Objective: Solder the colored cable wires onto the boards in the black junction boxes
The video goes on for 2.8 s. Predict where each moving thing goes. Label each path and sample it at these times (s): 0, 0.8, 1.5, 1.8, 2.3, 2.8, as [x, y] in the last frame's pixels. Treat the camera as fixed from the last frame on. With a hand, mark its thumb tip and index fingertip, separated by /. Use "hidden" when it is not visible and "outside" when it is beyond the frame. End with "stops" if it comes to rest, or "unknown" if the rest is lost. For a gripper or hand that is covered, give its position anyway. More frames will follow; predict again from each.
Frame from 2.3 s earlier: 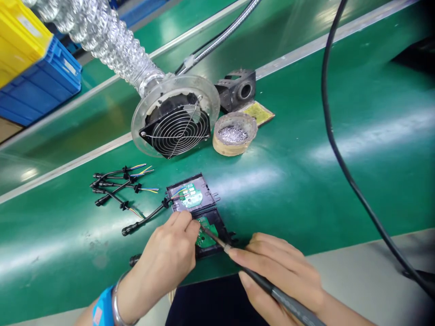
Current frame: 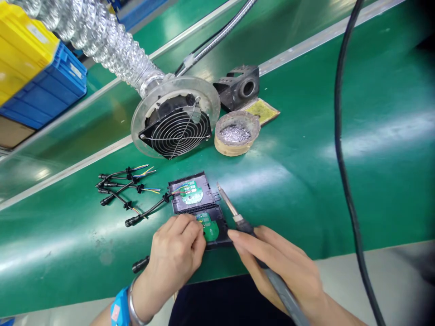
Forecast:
soldering iron: [265, 264] [281, 272] [299, 281] [267, 261] [274, 224] [254, 254]
black junction box with green board: [191, 193] [191, 193] [191, 193] [191, 191] [232, 228] [222, 195]
black junction box with green board: [208, 228] [211, 227] [211, 227] [205, 229] [197, 235] [215, 240]
left hand: [199, 229]/[202, 230] [197, 227]/[203, 230] [197, 226]/[200, 232] [187, 239]/[190, 203] [175, 245]/[194, 249] [182, 241]/[193, 220]
right hand: [243, 243]/[231, 233] [255, 254]/[231, 246] [269, 263]/[253, 246] [233, 249]/[232, 237] [247, 199]/[242, 183] [237, 228]/[222, 220]

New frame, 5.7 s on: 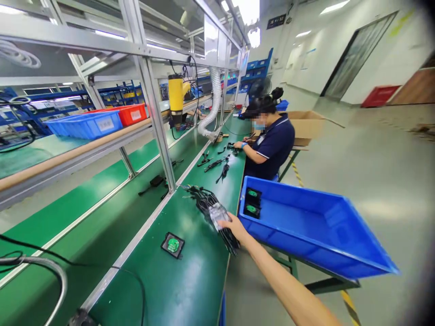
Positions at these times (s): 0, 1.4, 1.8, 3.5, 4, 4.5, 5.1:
bundle of black cables: [214, 216] outside [163, 314] hidden outside outside outside
clear plastic wrap: [218, 216] outside outside outside [194, 297] [233, 246] [203, 281]
left hand: [182, 287]/[185, 270] [77, 274]/[92, 297] unknown
right hand: [214, 215]/[215, 213] [203, 316]/[182, 299] outside/[174, 287] outside [219, 251]/[209, 246] [287, 252]/[211, 219] [251, 258]/[247, 278]

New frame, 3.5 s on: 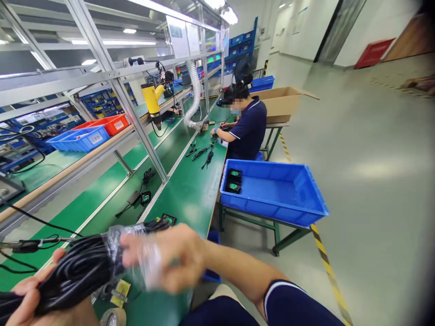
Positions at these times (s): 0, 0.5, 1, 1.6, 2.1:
bundle of black cables: hidden [117, 283] [107, 268] [92, 281] [74, 286]
clear plastic wrap: [139, 254] [162, 233] [173, 203] [168, 227] [169, 250]
right hand: [138, 267]/[141, 264] [175, 210]/[174, 210] [191, 200]/[167, 193] [190, 210]/[195, 223] [196, 214]/[198, 216]

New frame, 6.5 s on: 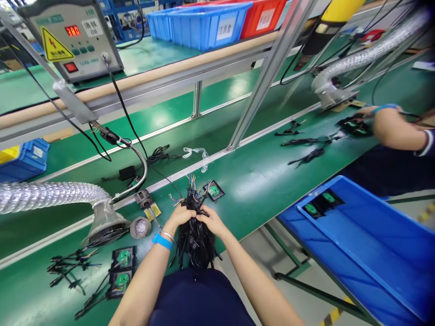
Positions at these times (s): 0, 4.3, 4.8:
bundle of black cables: [195, 231] outside outside
left hand: [200, 207]/[197, 210] outside outside

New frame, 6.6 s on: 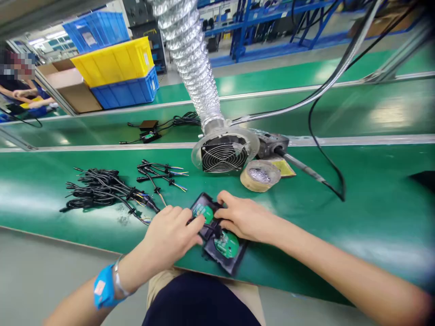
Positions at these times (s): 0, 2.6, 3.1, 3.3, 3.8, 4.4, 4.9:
soldering iron: [304, 168] [348, 219] [268, 219] [269, 219] [276, 218] [253, 222] [244, 221]
black junction box with green board: [205, 215] [224, 196] [226, 204] [229, 209] stops
black junction box with green board: [226, 247] [228, 237] stops
black cable with colored wires: hidden [191, 182] [215, 187] [215, 188] [216, 190] [214, 190] [217, 194]
left hand: [197, 235]/[196, 222] [181, 186]/[184, 188] [219, 209]/[220, 190] [229, 197]/[229, 190] [232, 191]/[229, 208] [231, 191]/[228, 198] [227, 200]/[222, 204]
right hand: [221, 221]/[217, 223] [319, 192]/[332, 171] [247, 197]/[258, 188] [245, 197]/[258, 188] [250, 194]/[263, 184] [242, 192]/[246, 188] [244, 200]/[238, 192]

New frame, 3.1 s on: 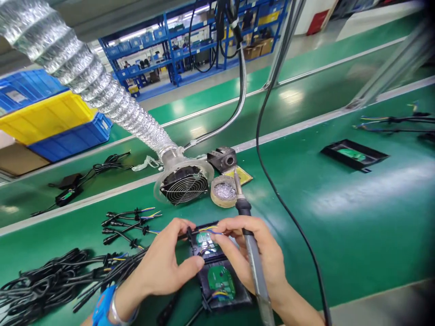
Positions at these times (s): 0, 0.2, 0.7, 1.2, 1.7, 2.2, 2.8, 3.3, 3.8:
soldering iron: [250, 244] [250, 245] [255, 241] [238, 252] [231, 250] [253, 243] [279, 236] [280, 236] [295, 240]
black cable with colored wires: [187, 235] [187, 238] [188, 241] [188, 238] [194, 238] [196, 237] stops
left hand: [199, 260]/[194, 233] [204, 242]/[203, 231] [203, 238]/[209, 253] [204, 231]/[206, 239] [207, 237]/[203, 245] [204, 235]/[206, 241] stops
right hand: [219, 237]/[225, 228] [218, 238]/[224, 228] [221, 232]/[227, 221] [214, 231]/[215, 228] [220, 236]/[211, 230] unknown

